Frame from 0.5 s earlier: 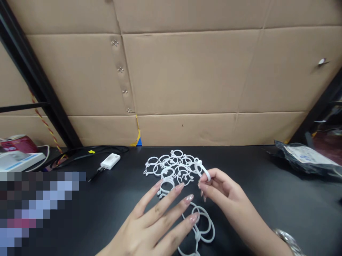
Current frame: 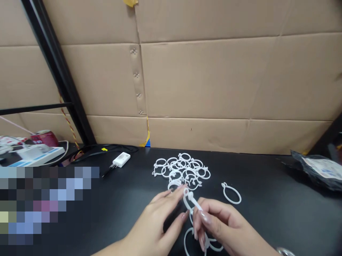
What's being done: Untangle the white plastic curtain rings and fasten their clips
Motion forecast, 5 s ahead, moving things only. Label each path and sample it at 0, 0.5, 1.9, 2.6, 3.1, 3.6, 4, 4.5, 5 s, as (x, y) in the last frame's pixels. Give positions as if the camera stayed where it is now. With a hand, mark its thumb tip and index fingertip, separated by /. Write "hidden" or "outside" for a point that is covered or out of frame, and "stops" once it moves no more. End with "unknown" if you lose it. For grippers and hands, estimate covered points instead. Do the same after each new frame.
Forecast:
white plastic curtain ring: (193, 204) (206, 184) (188, 235) (189, 224) (187, 227) (186, 221) (187, 217) (188, 222) (187, 219)
left hand: (182, 212)/(190, 187) (178, 214)/(184, 182) (179, 218)/(193, 207) (177, 216)/(191, 207) (180, 219)/(191, 210) (178, 216)/(192, 209) (179, 212)/(193, 204) (180, 216)/(191, 212) (180, 216)/(192, 210)
right hand: (200, 214)/(198, 231) (205, 191)/(207, 204) (187, 252)/outside (193, 218)/(206, 250) (188, 218)/(202, 250) (189, 213)/(203, 247) (191, 209)/(202, 240) (189, 213)/(208, 247) unknown

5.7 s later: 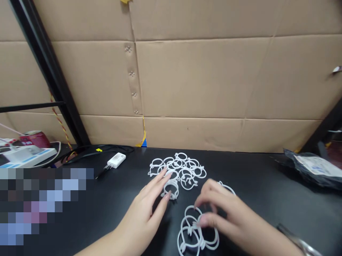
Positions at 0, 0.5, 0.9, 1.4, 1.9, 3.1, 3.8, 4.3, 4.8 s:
white plastic curtain ring: (227, 190) (225, 190) (216, 189) (187, 222) (183, 224) (183, 219) (184, 222) (187, 231) (185, 221)
left hand: (167, 195)/(171, 175) (168, 199)/(174, 177) (171, 202)/(177, 180) (180, 224)/(189, 203) (173, 215)/(187, 198) (172, 215)/(184, 215) (173, 220)/(184, 224) (180, 222)/(191, 220) (177, 216)/(190, 216)
right hand: (198, 215)/(199, 211) (216, 195)/(226, 196) (214, 188)/(220, 195) (193, 230)/(199, 234) (191, 239)/(192, 248) (189, 210)/(202, 244) (186, 212)/(203, 240) unknown

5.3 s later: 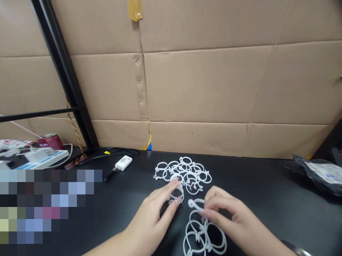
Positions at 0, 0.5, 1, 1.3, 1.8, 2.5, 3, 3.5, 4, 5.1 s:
white plastic curtain ring: (199, 206) (184, 218) stops
white plastic curtain ring: (193, 187) (193, 187) (196, 190) (199, 194) (206, 198) (190, 220) (185, 224) (197, 205) (190, 221) (195, 241)
white plastic curtain ring: (177, 193) (177, 193) (176, 192) (171, 187) stops
left hand: (179, 202)/(184, 184) (157, 172)/(175, 179) (168, 184)/(179, 190) (160, 175)/(168, 174) (167, 179)/(175, 179) outside/(192, 194) (190, 242)/(192, 191) (190, 228)/(189, 191) (185, 197)/(196, 209) outside/(207, 234)
right hand: (201, 210)/(207, 226) (200, 196)/(195, 190) (199, 197)/(202, 197) (199, 202)/(205, 202) (207, 187)/(214, 200) (197, 226)/(202, 233) (190, 240)/(195, 245) (205, 211)/(201, 228) (192, 242)/(188, 247) outside/(182, 232)

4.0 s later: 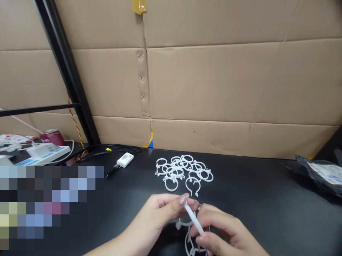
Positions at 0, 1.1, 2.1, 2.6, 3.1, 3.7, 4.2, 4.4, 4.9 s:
white plastic curtain ring: (193, 218) (198, 238) (196, 243) (198, 250) outside outside (215, 204) (211, 208) (211, 208)
left hand: (188, 194)/(199, 207) outside/(211, 232) (199, 251)/(199, 201) outside/(208, 226) outside/(218, 236) (197, 255)/(212, 236) (171, 182)/(173, 168) (171, 180)/(176, 174) (174, 184)/(181, 181)
right hand: (196, 239)/(191, 243) outside/(185, 228) outside/(186, 243) unknown

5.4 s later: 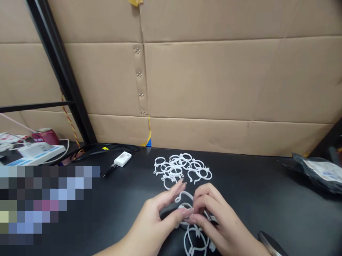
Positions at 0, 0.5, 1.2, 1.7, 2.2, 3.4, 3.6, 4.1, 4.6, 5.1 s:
white plastic curtain ring: (186, 203) (184, 205) (191, 220) (196, 224) (195, 229) (196, 238) (198, 241) (198, 245) stops
left hand: (187, 208)/(184, 183) (179, 195)/(186, 190) (184, 221)/(194, 203) (188, 228)/(197, 206) (190, 231)/(188, 195) (186, 227)/(182, 233) (189, 228)/(178, 237) (189, 233)/(183, 241) (187, 233)/(189, 239) (178, 228)/(195, 206)
right hand: (195, 213)/(196, 221) (184, 223)/(195, 204) (185, 253)/(182, 213) (189, 239)/(190, 225) (188, 241)/(193, 230) (191, 239)/(194, 240) (192, 242)/(195, 242) (191, 252)/(195, 247) (191, 251)/(194, 245) (189, 254)/(193, 244)

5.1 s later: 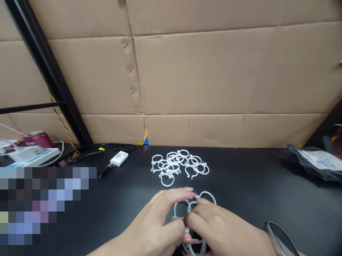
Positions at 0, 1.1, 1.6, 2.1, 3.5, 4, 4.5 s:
white plastic curtain ring: (194, 240) (187, 194) hidden hidden hidden hidden hidden
white plastic curtain ring: (198, 168) (201, 171) (206, 165) (188, 193) (185, 207) (190, 199) (193, 213)
white plastic curtain ring: (203, 169) hidden (210, 177) stops
left hand: (174, 223)/(191, 201) (183, 217)/(187, 187) (193, 250)/(199, 198) (190, 218)/(195, 195) (176, 204)/(181, 201) (178, 209)/(187, 194) (180, 213)/(183, 215)
right hand: (186, 247)/(190, 237) (201, 175)/(205, 175) (210, 158)/(216, 172) (196, 199)/(196, 206) (194, 217)/(178, 186) (192, 215)/(184, 190) (194, 237)/(183, 198)

